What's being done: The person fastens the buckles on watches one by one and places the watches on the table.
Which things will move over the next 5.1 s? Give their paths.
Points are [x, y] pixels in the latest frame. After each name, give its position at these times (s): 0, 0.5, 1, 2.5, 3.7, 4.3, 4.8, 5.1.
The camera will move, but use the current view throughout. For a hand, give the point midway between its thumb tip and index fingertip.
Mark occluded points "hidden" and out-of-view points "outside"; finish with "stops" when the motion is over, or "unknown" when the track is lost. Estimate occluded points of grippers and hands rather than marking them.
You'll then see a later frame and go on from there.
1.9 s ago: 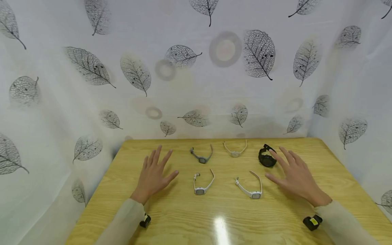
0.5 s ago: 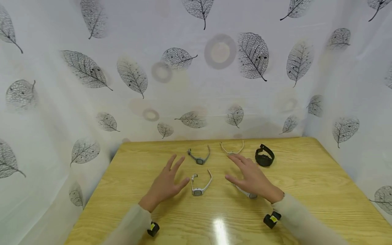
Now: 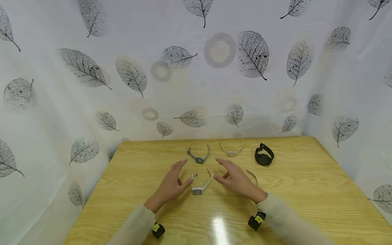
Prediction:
white square-faced watch: [198, 190] [198, 190] [198, 190] [199, 186] [201, 179] [204, 180] stops
left hand: [189, 170] [190, 172] [192, 175] [193, 174] [195, 165] stops
right hand: [214, 168] [209, 172] [207, 174] [207, 175] [208, 162] [209, 163] [207, 168] [206, 168]

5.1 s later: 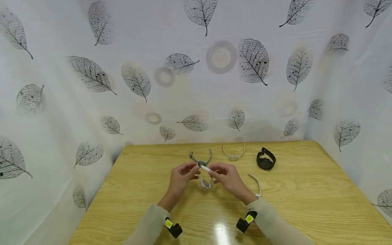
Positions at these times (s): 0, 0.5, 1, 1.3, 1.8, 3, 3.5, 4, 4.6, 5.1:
white square-faced watch: [206, 183] [207, 184] [207, 185] [206, 186] [207, 185] [206, 185] [206, 185] [206, 185] [203, 176] [202, 176]
left hand: [198, 166] [200, 167] [202, 169] [203, 170] [203, 169] [202, 171] [203, 173] [203, 172] [205, 166] [205, 166]
right hand: [208, 171] [207, 171] [206, 170] [206, 171] [206, 171] [206, 175] [204, 175] [204, 174] [205, 161] [199, 165]

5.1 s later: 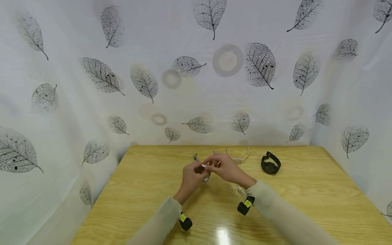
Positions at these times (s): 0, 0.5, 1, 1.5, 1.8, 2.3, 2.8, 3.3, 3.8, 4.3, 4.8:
right hand: [203, 167] [208, 161] [211, 160] [212, 160] [211, 161] [210, 162] [210, 162] [212, 160] [212, 160] [212, 161] [212, 164]

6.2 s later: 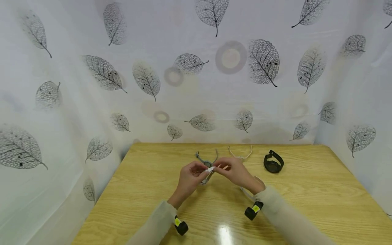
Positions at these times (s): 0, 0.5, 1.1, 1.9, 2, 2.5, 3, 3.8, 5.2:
left hand: [208, 171] [208, 170] [208, 170] [209, 173] [210, 173] [209, 173] [207, 168] [203, 163] [203, 176]

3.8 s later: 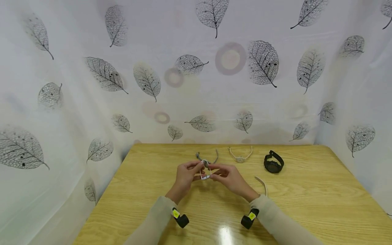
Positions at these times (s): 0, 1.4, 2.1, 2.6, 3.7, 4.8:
white square-faced watch: [205, 176] [206, 180] [204, 183] stops
left hand: [203, 163] [203, 177] [202, 181] [202, 181] [201, 181] [214, 166]
right hand: [209, 171] [209, 175] [206, 180] [206, 181] [208, 179] [248, 168]

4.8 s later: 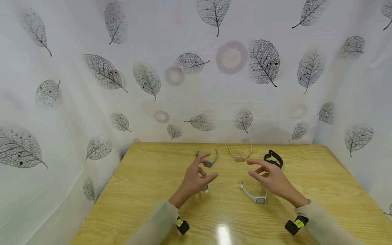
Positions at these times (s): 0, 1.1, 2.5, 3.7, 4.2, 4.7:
white square-faced watch: [259, 199] [259, 199] [261, 196] [260, 192] [259, 188] [255, 188]
left hand: [214, 165] [244, 180] [250, 190] [247, 181] [246, 174] [243, 172]
right hand: [248, 168] [266, 178] [261, 188] [263, 179] [263, 171] [263, 168]

